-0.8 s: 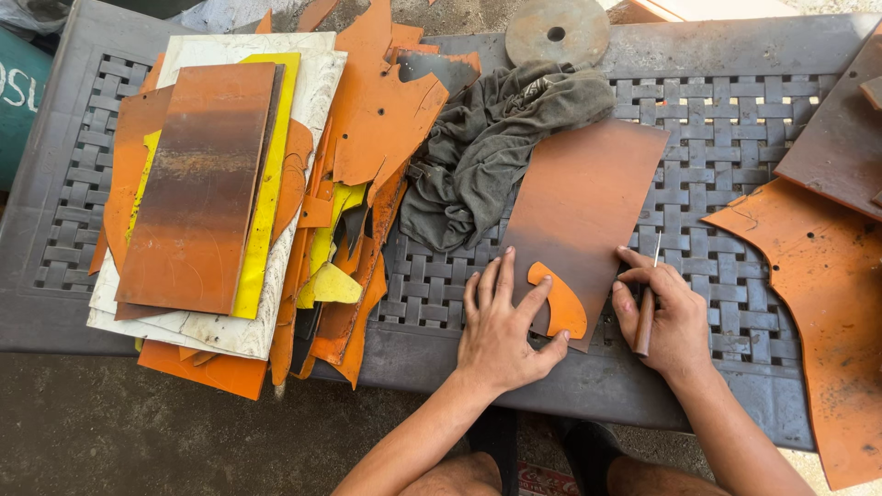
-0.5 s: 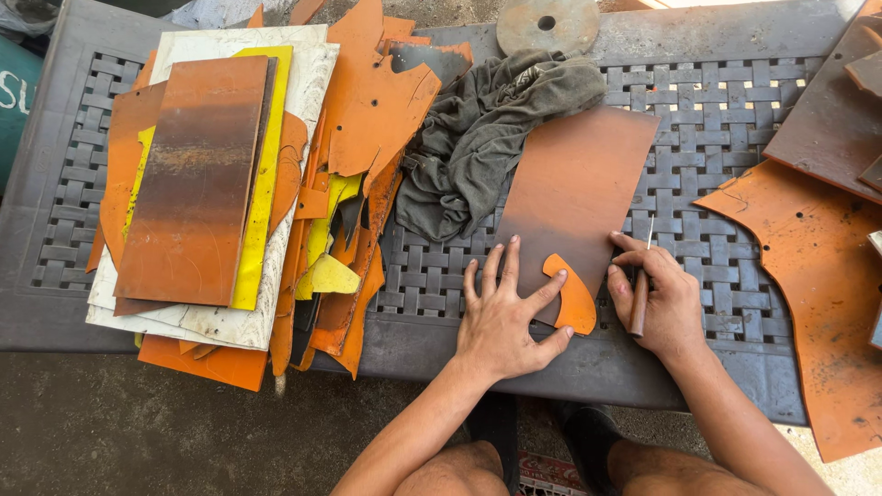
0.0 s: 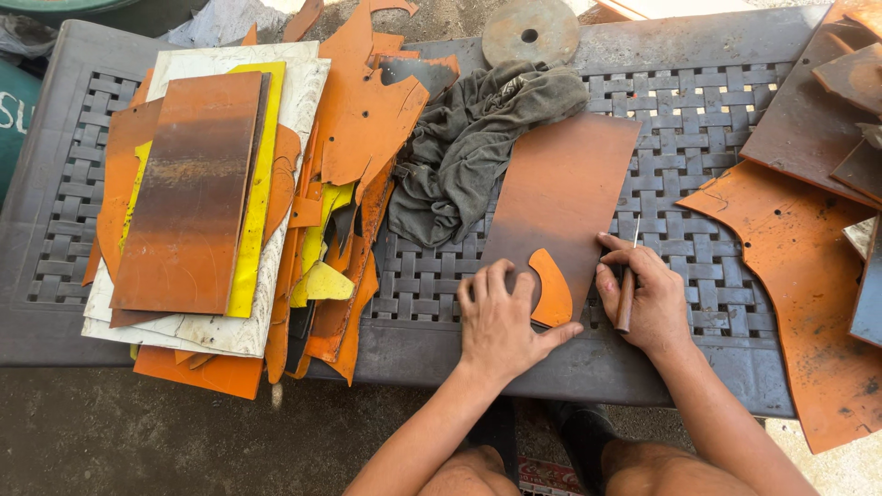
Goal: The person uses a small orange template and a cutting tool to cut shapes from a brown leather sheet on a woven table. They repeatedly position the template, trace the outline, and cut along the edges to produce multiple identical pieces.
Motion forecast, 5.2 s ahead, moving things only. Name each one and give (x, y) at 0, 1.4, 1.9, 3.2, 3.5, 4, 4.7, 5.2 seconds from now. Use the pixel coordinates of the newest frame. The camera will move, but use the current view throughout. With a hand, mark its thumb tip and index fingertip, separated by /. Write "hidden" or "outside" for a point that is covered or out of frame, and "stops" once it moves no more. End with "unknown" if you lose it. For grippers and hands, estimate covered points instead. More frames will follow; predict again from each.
small curved orange template: (553, 289) (558, 283) (563, 286) (543, 285) (549, 287) (536, 270) (579, 273) (607, 279)
brown rectangular sheet with small holes: (560, 215) (560, 215) (560, 215) (560, 215) (560, 215) (560, 215) (560, 215) (567, 238)
wooden-handled scribing tool: (627, 288) (623, 306) (609, 312) (640, 293) (643, 293) (644, 288) (648, 284) (655, 262)
left hand: (570, 327)/(520, 286) (566, 328)/(534, 278) (561, 329)/(550, 285) (521, 318)/(528, 304) (549, 334)/(532, 282) (531, 307)/(514, 272) (525, 275)/(516, 235) (564, 351)/(528, 316)
right hand: (603, 270)/(606, 262) (588, 296)/(592, 277) (566, 321)/(578, 285) (606, 272)/(608, 267) (608, 272)/(609, 267) (614, 268)/(616, 259) (620, 263)/(623, 252) (615, 263)/(644, 247)

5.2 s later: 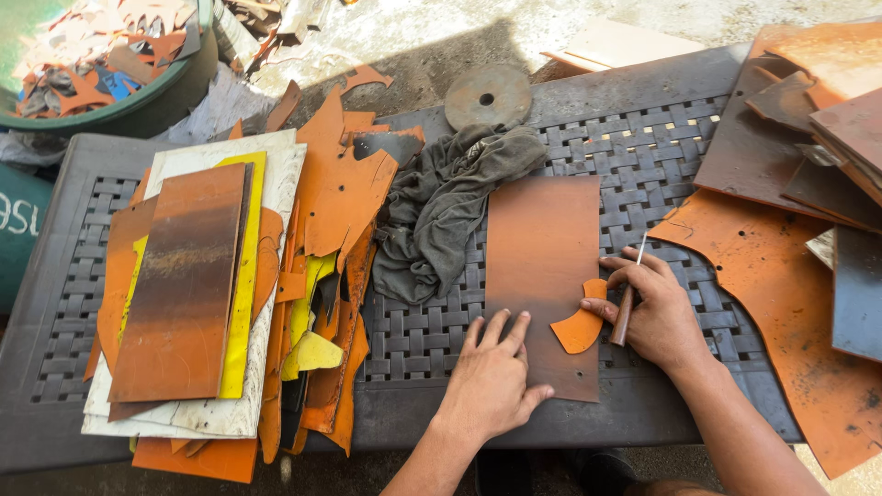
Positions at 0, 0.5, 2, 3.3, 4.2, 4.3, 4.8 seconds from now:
small curved orange template: (583, 324) (640, 349) (617, 336) (614, 339) (561, 296) (551, 301) (602, 339)
brown rectangular sheet with small holes: (543, 285) (586, 326) (545, 282) (542, 288) stops
wooden-handled scribing tool: (626, 303) (658, 313) (675, 373) (663, 378) (682, 360) stops
left hand: (551, 401)/(514, 367) (603, 399)/(597, 324) (618, 377)/(589, 317) (566, 347)/(581, 323) (566, 308)/(537, 264) (558, 312)/(518, 278) (625, 373)/(592, 319)
right hand: (588, 307)/(613, 289) (628, 317)/(655, 300) (632, 361)/(674, 362) (616, 395)/(652, 366) (640, 339)/(674, 344) (645, 338)/(674, 345) (648, 337)/(674, 347)

